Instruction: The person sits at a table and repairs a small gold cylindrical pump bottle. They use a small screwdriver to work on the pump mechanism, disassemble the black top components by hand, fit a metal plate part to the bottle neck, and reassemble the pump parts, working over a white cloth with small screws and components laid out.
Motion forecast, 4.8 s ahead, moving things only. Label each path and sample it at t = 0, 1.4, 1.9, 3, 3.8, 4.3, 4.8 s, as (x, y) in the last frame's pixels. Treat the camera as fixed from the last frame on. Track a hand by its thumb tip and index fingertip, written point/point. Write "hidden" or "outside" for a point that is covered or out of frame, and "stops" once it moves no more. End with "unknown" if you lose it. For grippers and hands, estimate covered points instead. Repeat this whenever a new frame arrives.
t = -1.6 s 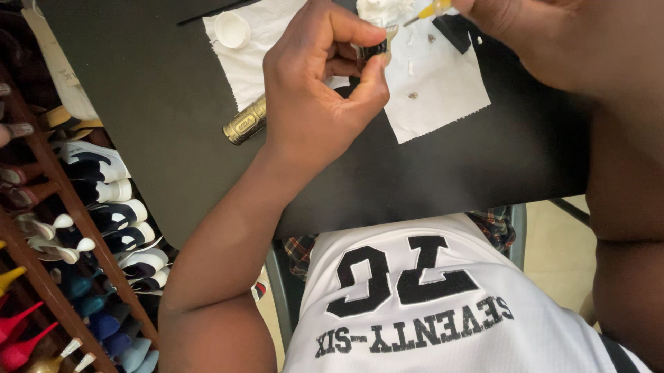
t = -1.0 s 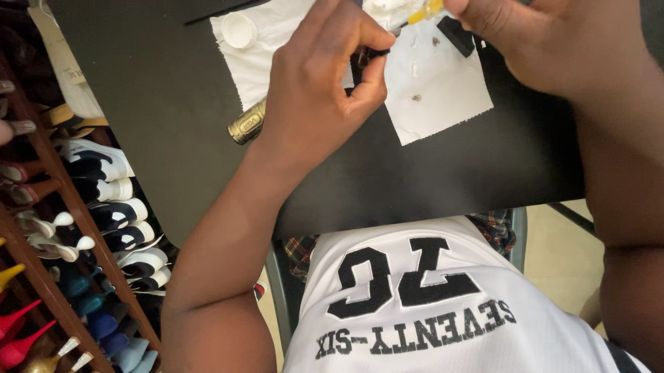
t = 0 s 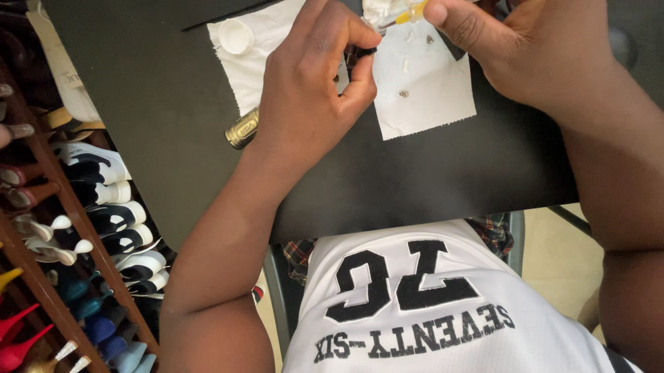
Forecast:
yellow screwdriver with clear handle: (417, 11) (422, 7) (433, 6) (487, 6) (487, 29) (482, 49) (495, 20)
black top component with metal plate: (363, 50) (365, 48) (366, 48) (380, 42) stops
left hand: (365, 57)/(358, 43) (368, 56)/(361, 38) (366, 55)/(360, 39) (382, 57)/(375, 33) (387, 57)/(379, 35) (389, 59)/(378, 38) (386, 62)/(376, 45)
right hand: (448, 13)/(464, 16) (453, 3)/(470, 15) (478, 5)/(474, 1) (488, 20)/(491, 5) (480, 48)/(498, 23) (460, 67)/(487, 29) (488, 49)/(505, 17)

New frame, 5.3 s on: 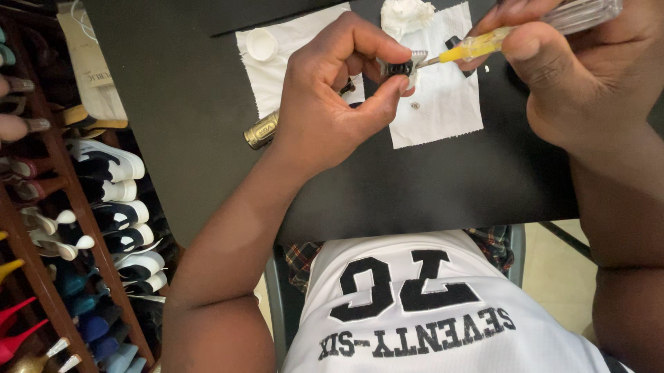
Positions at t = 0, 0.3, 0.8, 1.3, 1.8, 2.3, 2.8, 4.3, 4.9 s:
yellow screwdriver with clear handle: (508, 38) (507, 40) (514, 63) (505, 74) (498, 89) (489, 97) (486, 100) (474, 93) (472, 99)
right hand: (498, 66)/(509, 41) (503, 62)/(510, 39) (504, 87)/(517, 55) (479, 105)/(508, 58) (460, 116)/(497, 71) (453, 134)/(487, 84) (448, 139)/(485, 86) (446, 106)/(476, 75) (447, 111)/(454, 77)

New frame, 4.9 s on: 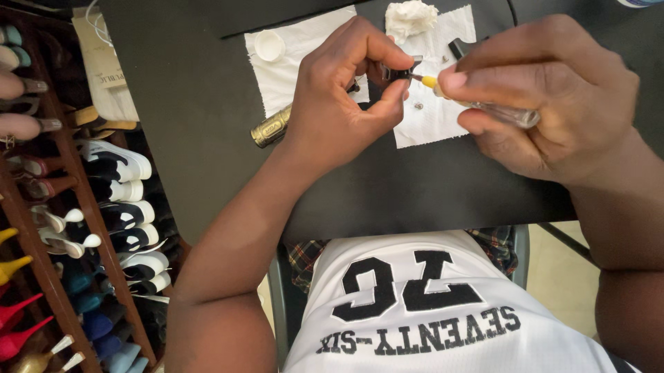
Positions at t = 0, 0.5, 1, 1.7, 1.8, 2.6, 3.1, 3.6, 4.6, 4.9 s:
yellow screwdriver with clear handle: (476, 102) (476, 113) (495, 103) (483, 96) (479, 94) (455, 80) (467, 87) (447, 79) (458, 78) (462, 85)
black top component with metal plate: (400, 72) (403, 75) (403, 75) (400, 73) (400, 72) (382, 62) (386, 64) (381, 60) (379, 60) (381, 66)
left hand: (406, 84)/(398, 65) (404, 86)/(400, 68) (407, 85)/(400, 68) (405, 83)/(396, 68) (405, 83)/(397, 64) (389, 71)/(382, 52) (395, 75)/(386, 55) (389, 66)/(381, 47) (382, 68)/(378, 51) (383, 68)/(378, 55)
right hand: (451, 113)/(458, 80) (436, 144)/(473, 99) (452, 127)/(480, 87) (465, 119)/(458, 64) (452, 123)/(458, 53) (437, 98)/(449, 53) (445, 117)/(491, 71) (445, 106)/(466, 79) (448, 92)/(473, 67) (449, 101)/(491, 77)

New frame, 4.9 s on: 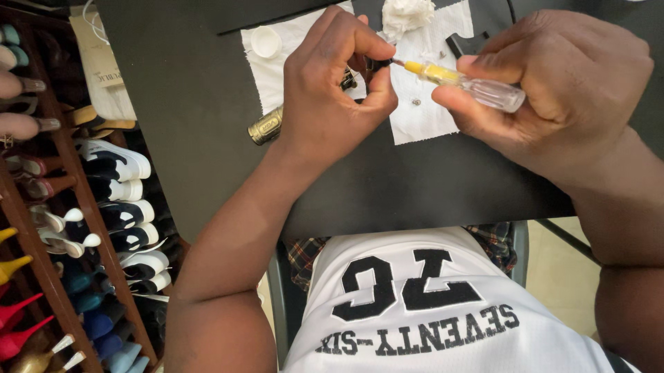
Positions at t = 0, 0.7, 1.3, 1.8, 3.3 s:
yellow screwdriver with clear handle: (460, 81) (442, 77) (458, 81) (518, 65) (477, 92)
black top component with metal plate: (379, 62) (373, 54) (380, 62) (385, 63) (424, 66)
left hand: (380, 65)/(376, 51) (378, 61)/(371, 43) (387, 67)/(381, 50) (396, 79)/(383, 60) (412, 87)/(417, 60)
right hand: (447, 98)/(489, 72) (433, 103)/(450, 78) (434, 105)/(476, 67) (501, 69)/(516, 53) (432, 74)/(445, 67)

